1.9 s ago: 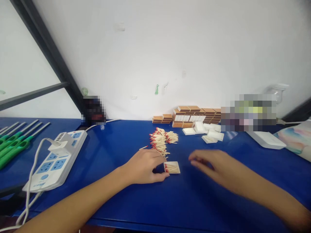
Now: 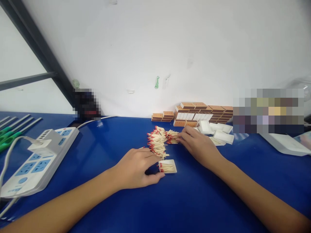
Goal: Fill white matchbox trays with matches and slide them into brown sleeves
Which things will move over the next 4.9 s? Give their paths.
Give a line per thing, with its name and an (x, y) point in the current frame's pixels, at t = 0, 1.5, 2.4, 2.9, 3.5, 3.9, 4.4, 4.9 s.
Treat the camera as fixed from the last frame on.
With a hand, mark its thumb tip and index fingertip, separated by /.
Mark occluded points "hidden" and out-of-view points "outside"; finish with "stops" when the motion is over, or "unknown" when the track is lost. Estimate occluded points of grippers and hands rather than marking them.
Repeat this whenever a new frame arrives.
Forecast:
white matchbox tray: (168, 166) (165, 169) (168, 165) (168, 166) (168, 164) (169, 165) (173, 171) (173, 174)
left hand: (163, 173)/(162, 163) (166, 173)/(165, 165) (164, 173)/(164, 160) (164, 173)/(164, 162) (164, 172)/(163, 162) (165, 173)/(164, 161) (170, 182)/(167, 170) (169, 182)/(168, 172)
right hand: (179, 138)/(179, 138) (164, 163)/(172, 170) (180, 157)/(179, 158) (259, 124)/(261, 113) (260, 121)/(264, 109) (235, 125)/(233, 123) (175, 175)/(172, 176) (173, 173)/(173, 174)

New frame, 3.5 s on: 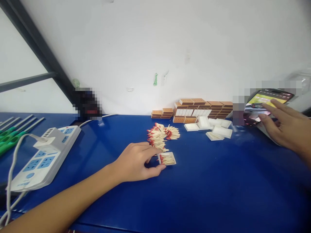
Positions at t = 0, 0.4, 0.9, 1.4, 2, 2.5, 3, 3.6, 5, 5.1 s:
white matchbox tray: (167, 159) (168, 159) (172, 165) (172, 168) (171, 167) stops
left hand: (163, 166)/(162, 156) (164, 167)/(163, 156) (169, 175)/(166, 164) (169, 175)/(167, 166) (167, 175)/(166, 166) (166, 172)/(166, 163) (165, 172)/(166, 160) (167, 175)/(167, 163) (166, 173)/(167, 160) (167, 174)/(167, 160)
right hand: (257, 116)/(261, 104) (232, 119)/(230, 118) (174, 168)/(171, 169) (172, 167)/(172, 168) (175, 165)/(175, 167) (178, 161)/(173, 160) (184, 147)/(182, 149) (185, 146)/(182, 146) (179, 146)/(172, 141) (178, 145)/(171, 138)

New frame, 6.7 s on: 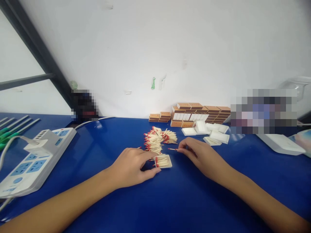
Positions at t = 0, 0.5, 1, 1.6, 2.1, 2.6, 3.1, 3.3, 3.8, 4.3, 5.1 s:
white matchbox tray: (163, 161) (163, 161) (165, 164) (167, 169) stops
red-tipped match: (173, 150) (172, 152) (171, 153) (171, 153) (171, 152) (172, 153) (167, 167) hidden hidden hidden hidden
small bunch of red-tipped matches: hidden hidden hidden hidden hidden hidden hidden hidden (169, 141) (170, 146) (171, 149)
left hand: (158, 168)/(158, 157) (158, 168)/(157, 158) (160, 171)/(161, 159) (162, 177)/(164, 164) stops
right hand: (180, 148)/(182, 151) (179, 150)/(179, 153) (172, 159)/(169, 160) (172, 169)/(171, 171) (176, 156)/(176, 157) (178, 152)/(180, 153) (173, 167)/(173, 171) (173, 168)/(173, 171) (176, 147)/(170, 141) (175, 147)/(173, 148) (176, 148)/(178, 151)

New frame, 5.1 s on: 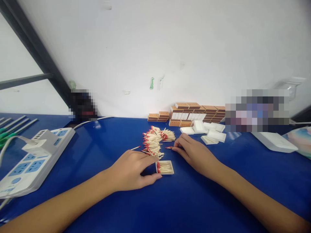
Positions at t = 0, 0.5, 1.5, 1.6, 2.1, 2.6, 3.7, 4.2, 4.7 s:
white matchbox tray: (165, 168) (165, 168) (165, 164) (166, 165) (166, 165) (167, 169) (165, 168) (165, 167) (171, 181)
small bunch of red-tipped matches: (170, 148) (171, 150) (170, 152) (170, 150) (171, 150) (171, 153) (164, 167) hidden hidden
left hand: (160, 175)/(160, 163) (159, 175)/(160, 163) (160, 171)/(160, 159) (161, 172)/(161, 160) (160, 173)/(161, 160) (162, 178)/(161, 165) (161, 176)/(160, 165) (160, 175)/(160, 165) (164, 191)/(164, 179)
right hand: (174, 147)/(176, 149) (175, 148)/(176, 151) (171, 153)/(173, 160) (170, 157)/(172, 163) (178, 150)/(177, 151) (175, 150)/(177, 154) (171, 168)/(170, 172) (170, 171)/(164, 175) (165, 155)/(163, 154)

